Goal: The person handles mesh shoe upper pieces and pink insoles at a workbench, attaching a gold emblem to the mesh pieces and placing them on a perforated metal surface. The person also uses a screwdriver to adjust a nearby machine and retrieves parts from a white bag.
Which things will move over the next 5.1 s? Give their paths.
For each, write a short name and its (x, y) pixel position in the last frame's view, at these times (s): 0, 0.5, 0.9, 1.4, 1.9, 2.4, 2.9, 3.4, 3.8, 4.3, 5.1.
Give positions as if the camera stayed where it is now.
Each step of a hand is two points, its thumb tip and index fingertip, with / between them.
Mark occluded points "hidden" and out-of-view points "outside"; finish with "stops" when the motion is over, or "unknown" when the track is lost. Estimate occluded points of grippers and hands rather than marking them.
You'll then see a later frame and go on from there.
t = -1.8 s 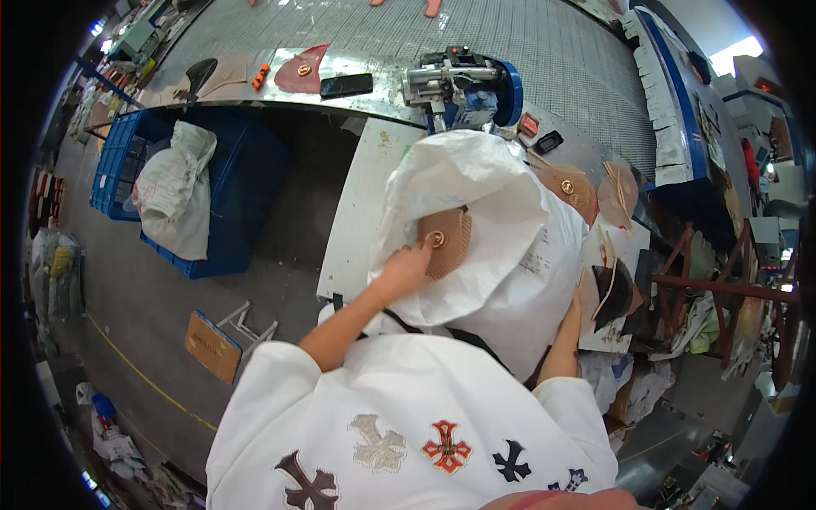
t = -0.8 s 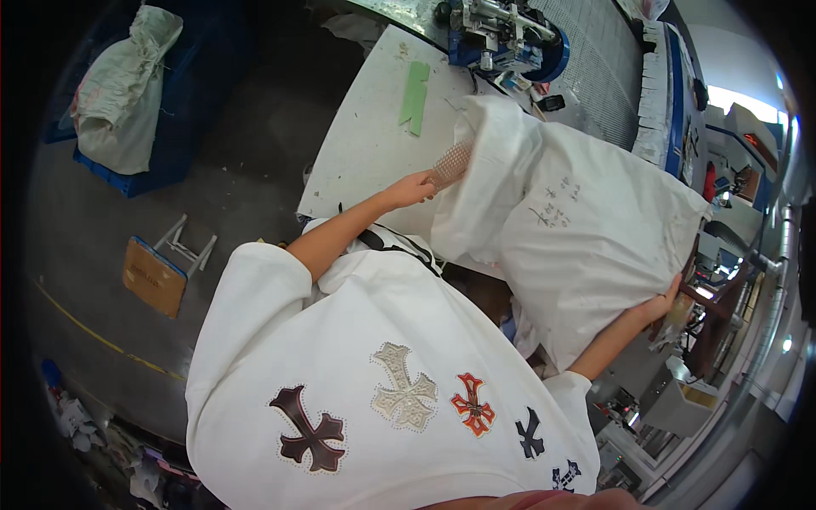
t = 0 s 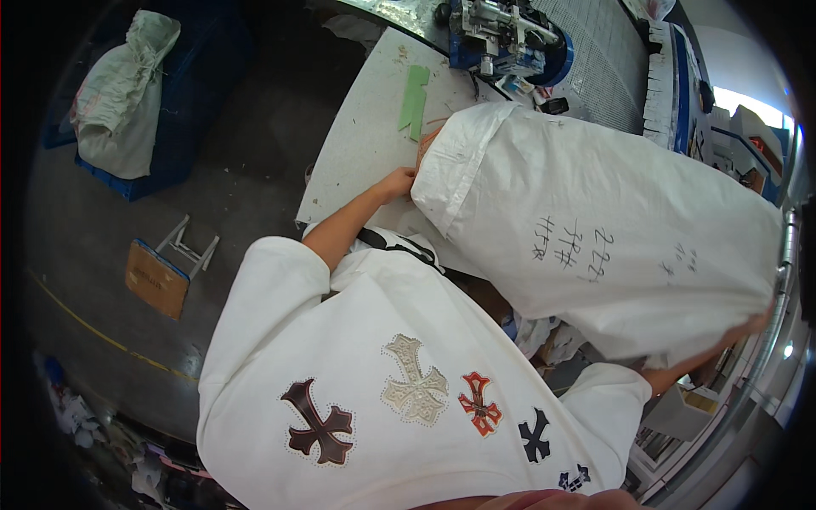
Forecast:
white woven sack: (599, 229) (542, 231) (534, 216) stops
tan mesh shoe upper with gold emblem: (427, 147) (430, 165) (415, 162) (417, 167) (393, 134) (383, 96) (413, 127) (425, 99) (411, 76) (410, 64) (420, 24)
left hand: (422, 181)/(428, 180) (420, 158)/(416, 146) (398, 145)/(403, 144) (355, 177)/(388, 172) (271, 71)/(350, 66) (399, 38)/(401, 52) (436, 74)/(417, 87) (446, 41)/(434, 55) (405, 30)/(402, 38) (400, 41)/(400, 61) outside
right hand: (760, 296)/(756, 284) (638, 295)/(650, 303) (570, 275)/(592, 271) (431, 185)/(440, 165) (395, 132)/(417, 123) (390, 100)/(393, 97) (411, 136)/(415, 140) (433, 92)/(428, 92) (449, 65)/(438, 68) (467, 63)/(458, 76) (541, 59)/(493, 15)

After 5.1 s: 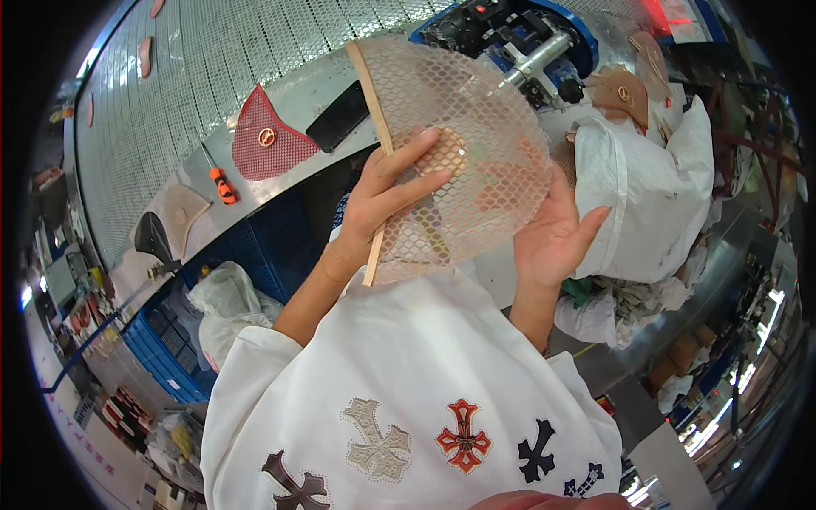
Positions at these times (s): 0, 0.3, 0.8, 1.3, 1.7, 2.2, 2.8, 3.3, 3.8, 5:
tan mesh shoe upper with gold emblem: (449, 156) (444, 157) (440, 122) (388, 41) outside outside stops
left hand: (428, 203)/(449, 175) (427, 216)/(452, 186) (408, 170)/(439, 136) (350, 58)/(374, 29) outside (420, 22)/(432, 0) (365, 44)/(372, 11) (309, 122)/(302, 80) (538, 67)/(564, 41) (581, 82)/(604, 68)
right hand: (615, 212)/(529, 147) (635, 246)/(562, 168) (621, 195)/(543, 129) (437, 63)/(424, 78) (429, 37)/(428, 38) (408, 93)/(406, 93) (531, 170)/(545, 149) (491, 144)/(497, 139) (556, 131)/(549, 155) (549, 122)/(545, 136)

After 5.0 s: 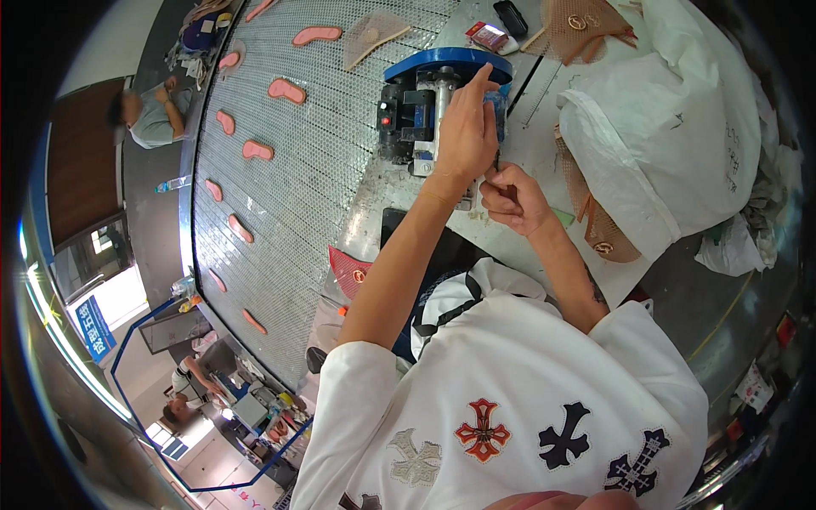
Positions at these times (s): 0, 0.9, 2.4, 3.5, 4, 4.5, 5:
tan mesh shoe upper with gold emblem: (608, 237) (608, 237) (608, 237) (608, 237) (613, 213) (508, 281) (518, 247)
pink insole: (316, 34) (316, 34) (334, 16) (347, 55) stops
left hand: (490, 106)/(491, 71) (361, 233)/(342, 220) (329, 206)/(313, 201) (350, 306)/(346, 291) (408, 296)/(405, 276) (525, 292)/(517, 232) (508, 229)/(516, 227)
right hand: (495, 172)/(503, 186) (358, 192)/(352, 173) (359, 20)/outside (495, 254)/(503, 259) (613, 215)/(623, 204) (528, 274)/(528, 243) (554, 245)/(550, 235)

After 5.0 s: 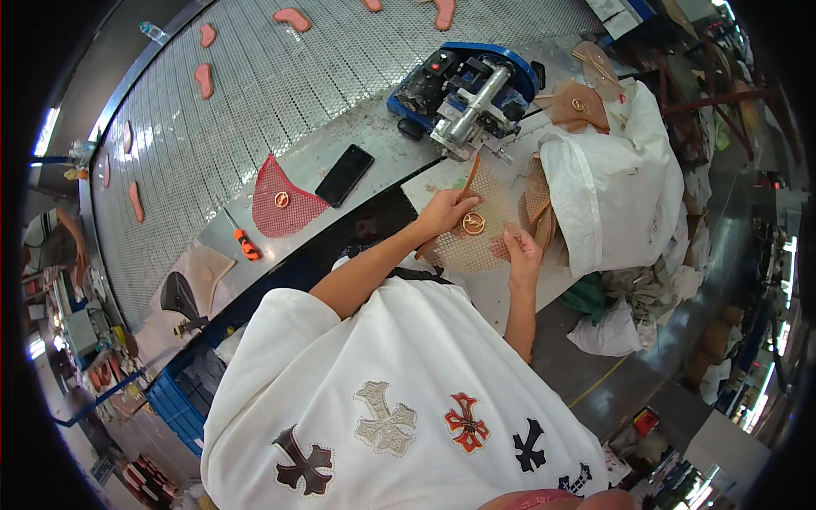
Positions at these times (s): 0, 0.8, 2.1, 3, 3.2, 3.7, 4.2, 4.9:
tan mesh shoe upper with gold emblem: (474, 222) (438, 179) (450, 182) (474, 204) (465, 190) (443, 175) (429, 167) (446, 179)
left hand: (477, 200)/(478, 206) (427, 168)/(427, 184) (438, 169)/(441, 183) (467, 189)/(469, 202) (454, 177)/(456, 189) (438, 186)/(441, 194) (435, 192)/(448, 199) (447, 202)/(458, 213)
right hand: (506, 232)/(502, 226) (472, 176)/(468, 175) (483, 184)/(478, 181) (508, 214)/(507, 205) (497, 199)/(495, 191) (469, 168)/(467, 170) (464, 165)/(469, 173) (488, 186)/(486, 187)

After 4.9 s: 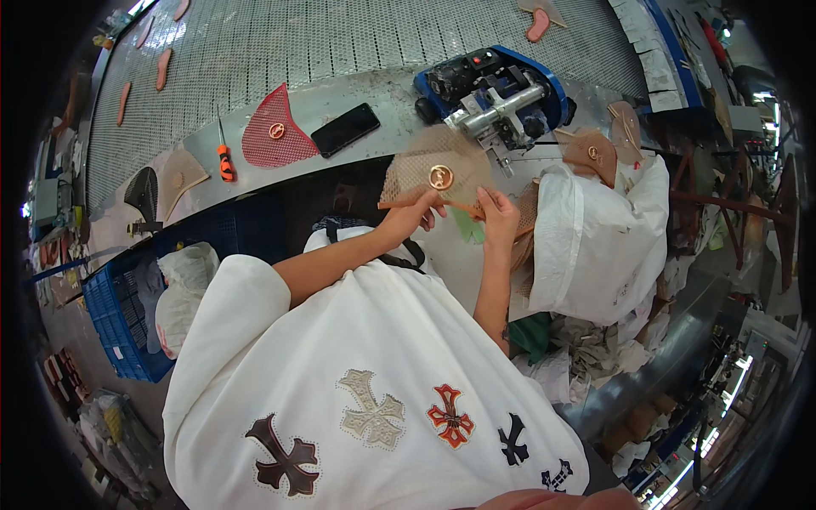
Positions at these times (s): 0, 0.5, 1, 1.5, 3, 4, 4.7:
tan mesh shoe upper with gold emblem: (440, 172) (421, 145) (424, 143) (436, 124) (502, 6) stops
left hand: (434, 191)/(441, 205) (420, 161)/(432, 171) (394, 156)/(399, 117) (353, 80)/(357, 42) (364, 56)/(369, 43) stops
right hand: (480, 190)/(477, 191) (472, 162)/(468, 169) (404, 177)/(417, 144) (371, 118)/(401, 88) outside outside (516, 11)/(516, 4)

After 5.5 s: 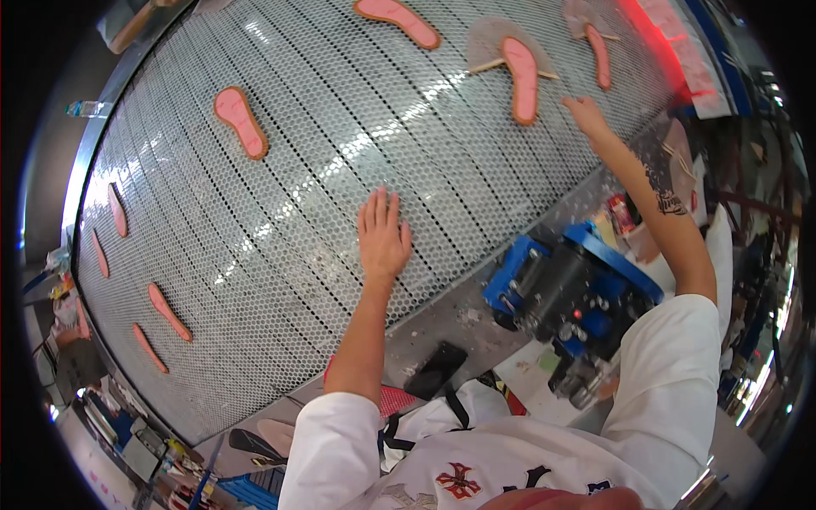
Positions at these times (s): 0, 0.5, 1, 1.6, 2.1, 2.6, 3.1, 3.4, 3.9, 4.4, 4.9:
tan mesh shoe upper with gold emblem: (622, 364) (622, 364) (616, 356) (641, 403) (597, 398) (577, 372) (555, 352) (533, 380) (576, 369) (557, 364) (551, 371)
left hand: (404, 223)/(392, 195) (354, 295)/(326, 255) (410, 432)/(401, 408) (583, 411)/(585, 392) (591, 400)/(593, 383) (580, 362)/(577, 359) (553, 354)/(552, 348) (533, 380)/(533, 367) (577, 357)/(577, 353) (554, 371)/(551, 362) (551, 386)/(557, 387)
right hand: (563, 100)/(571, 97) (654, 420)/(654, 397) (599, 374)/(598, 375) (646, 412)/(642, 407) (617, 398)/(610, 394) (599, 382)/(596, 371) (580, 360)/(571, 352) (562, 378)/(555, 369) (595, 378)/(593, 368) (579, 367)/(572, 362) (586, 361)/(581, 357)

